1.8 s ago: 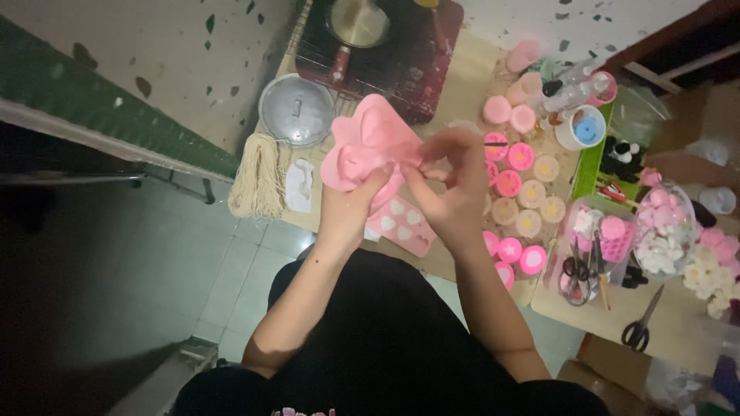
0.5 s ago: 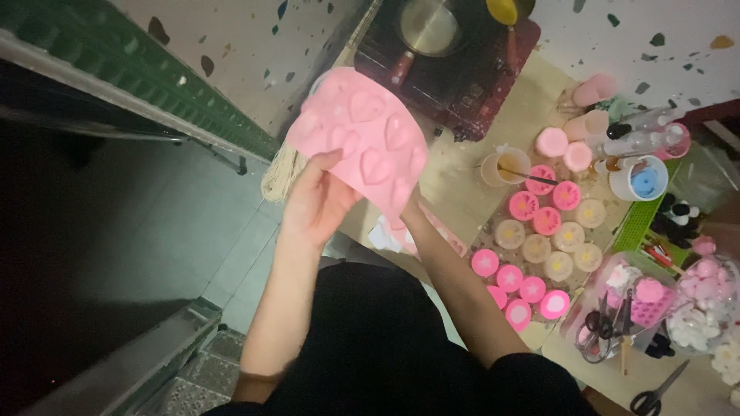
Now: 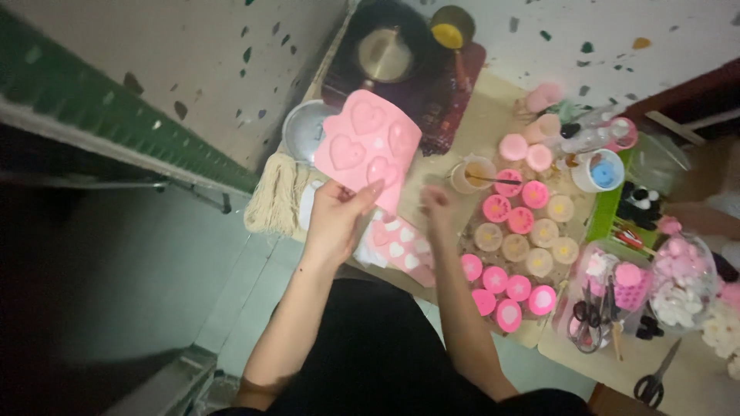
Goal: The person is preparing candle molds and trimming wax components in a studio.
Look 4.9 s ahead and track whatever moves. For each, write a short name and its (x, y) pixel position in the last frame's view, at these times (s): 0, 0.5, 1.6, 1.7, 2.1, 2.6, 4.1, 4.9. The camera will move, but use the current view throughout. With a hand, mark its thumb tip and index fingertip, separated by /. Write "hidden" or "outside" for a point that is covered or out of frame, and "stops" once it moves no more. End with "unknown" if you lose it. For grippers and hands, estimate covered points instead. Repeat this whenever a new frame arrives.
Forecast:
pink silicone heart mold: (368, 148) (488, 184) (514, 214) (510, 214) (511, 213) (507, 217) (497, 224) (495, 228)
left hand: (377, 189)/(374, 171) (466, 219)/(471, 208) (484, 241)/(493, 221) (482, 237)/(489, 222) (485, 239)/(492, 222) (484, 246)/(487, 235) (475, 243)/(473, 241) (473, 236)/(472, 235)
right hand: (429, 194)/(428, 190) (498, 237)/(506, 233) (513, 261)/(520, 255) (520, 265)/(526, 254) (510, 259)/(515, 253) (503, 259)/(511, 253) (490, 258)/(492, 252) (500, 261)/(504, 259)

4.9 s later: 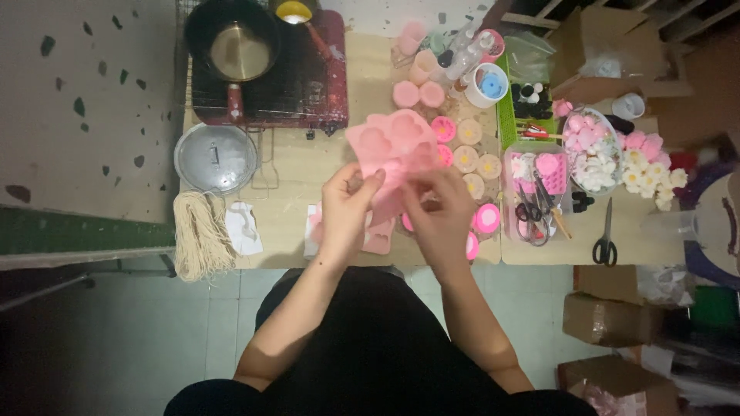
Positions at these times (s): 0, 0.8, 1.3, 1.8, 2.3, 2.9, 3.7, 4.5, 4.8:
pink silicone heart mold: (392, 158) (375, 162) (381, 164) (383, 161) (388, 165) (381, 160) (253, 142) (196, 196) (215, 190)
left hand: (380, 176)/(379, 175) (375, 175)/(364, 148) (368, 174)/(365, 154) (374, 177)/(367, 154) (370, 165)/(372, 152) (357, 164)/(368, 143) (248, 166)/(241, 143) (177, 236)/(177, 196) (233, 224)/(212, 195)
right hand: (407, 185)/(410, 181) (411, 177)/(407, 166) (418, 176)/(416, 161) (426, 175)/(424, 159) (427, 169)/(427, 154) (413, 157)/(408, 146) (336, 176)/(334, 177) (303, 207)/(304, 207) (310, 196)/(310, 193)

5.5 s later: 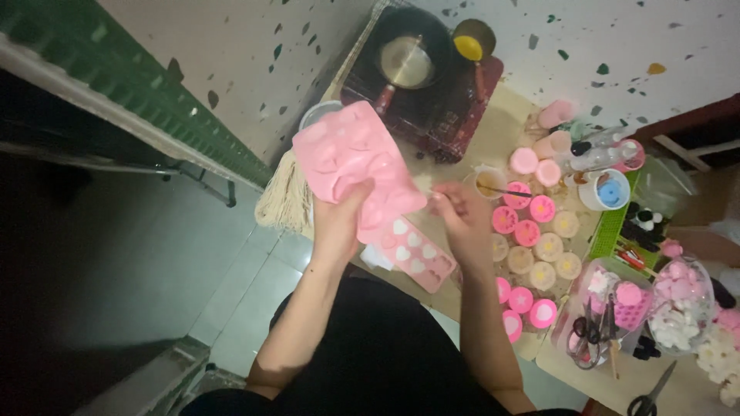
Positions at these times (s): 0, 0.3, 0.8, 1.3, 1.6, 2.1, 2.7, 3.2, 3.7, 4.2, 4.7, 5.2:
pink silicone heart mold: (358, 168) (396, 164) (428, 176) (436, 183) (436, 187) (436, 190) (433, 192) (439, 196) (439, 198) (426, 193) (342, 170) (302, 186)
left hand: (373, 184)/(355, 152) (418, 190)/(403, 158) (448, 201)/(443, 171) (462, 217)/(457, 202) (460, 224)/(450, 213) (459, 221)/(449, 203) (455, 225)/(446, 207) (454, 229)/(446, 216) (455, 228)/(456, 216) (440, 219)/(436, 208) (343, 174)/(331, 151) (298, 206)/(296, 181)
right hand: (436, 200)/(434, 194) (445, 207)/(450, 202) (472, 211)/(476, 200) (478, 220)/(483, 211) (474, 221)/(479, 214) (476, 223)/(489, 207) (465, 229)/(515, 215) (470, 228)/(517, 218) (467, 229)/(520, 212) (461, 218)/(507, 198) (402, 214)/(400, 211) (360, 203)/(361, 196)

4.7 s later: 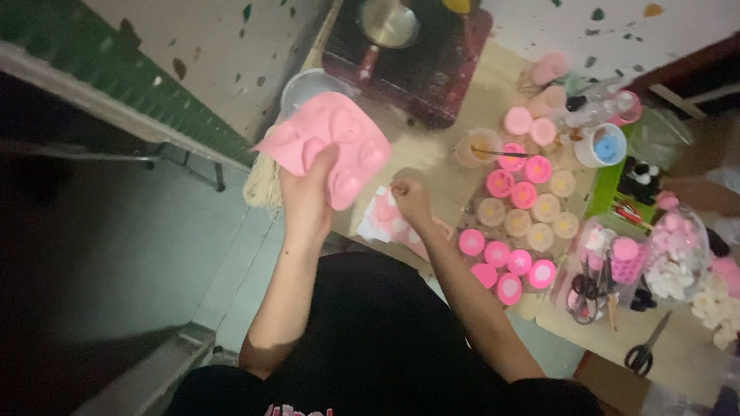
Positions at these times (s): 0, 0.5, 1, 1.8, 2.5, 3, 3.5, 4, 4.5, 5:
pink silicone heart mold: (330, 147) (289, 167) (375, 150) (486, 174) (485, 181) (474, 182) (472, 175) (453, 169) (370, 137) (306, 156)
left hand: (330, 151)/(316, 127) (286, 189)/(282, 162) (368, 176)/(359, 183) (471, 201)/(476, 192) (479, 208)/(487, 197) (461, 196)/(467, 195) (461, 195)/(469, 192) (447, 189)/(435, 198) (347, 151)/(349, 157) (269, 170)/(279, 149)
right hand: (396, 188)/(395, 185) (352, 180)/(353, 173) (443, 173)/(442, 170) (490, 203)/(508, 200) (485, 210)/(511, 205) (471, 206)/(501, 196) (471, 204)/(505, 187) (455, 193)/(484, 173) (426, 171)/(430, 165) (349, 177)/(353, 164)

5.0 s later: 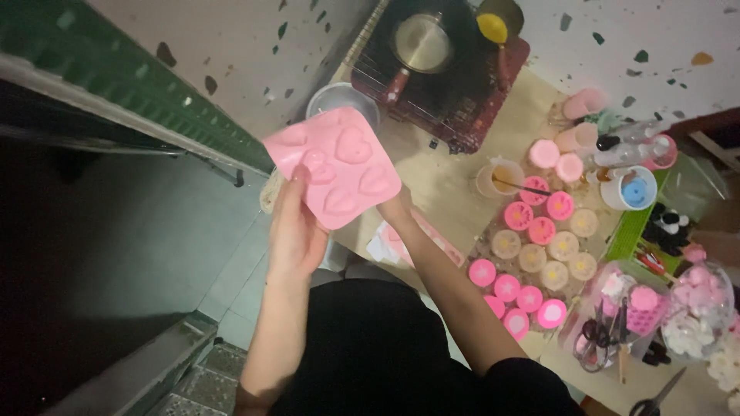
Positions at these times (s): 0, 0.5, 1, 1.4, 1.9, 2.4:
pink silicone heart mold: (335, 165) (352, 169) (348, 162) (359, 164) (442, 165) (462, 174)
left hand: (298, 175)/(310, 155) (353, 197)/(334, 148) (360, 188)/(331, 140) (375, 185)/(343, 143) (454, 198)/(431, 136) (473, 208)/(467, 148)
right hand: (370, 185)/(375, 173) (369, 185)/(372, 172) (384, 193)/(380, 178) (399, 196)/(396, 187) (481, 216)/(501, 212) (489, 219)/(513, 213)

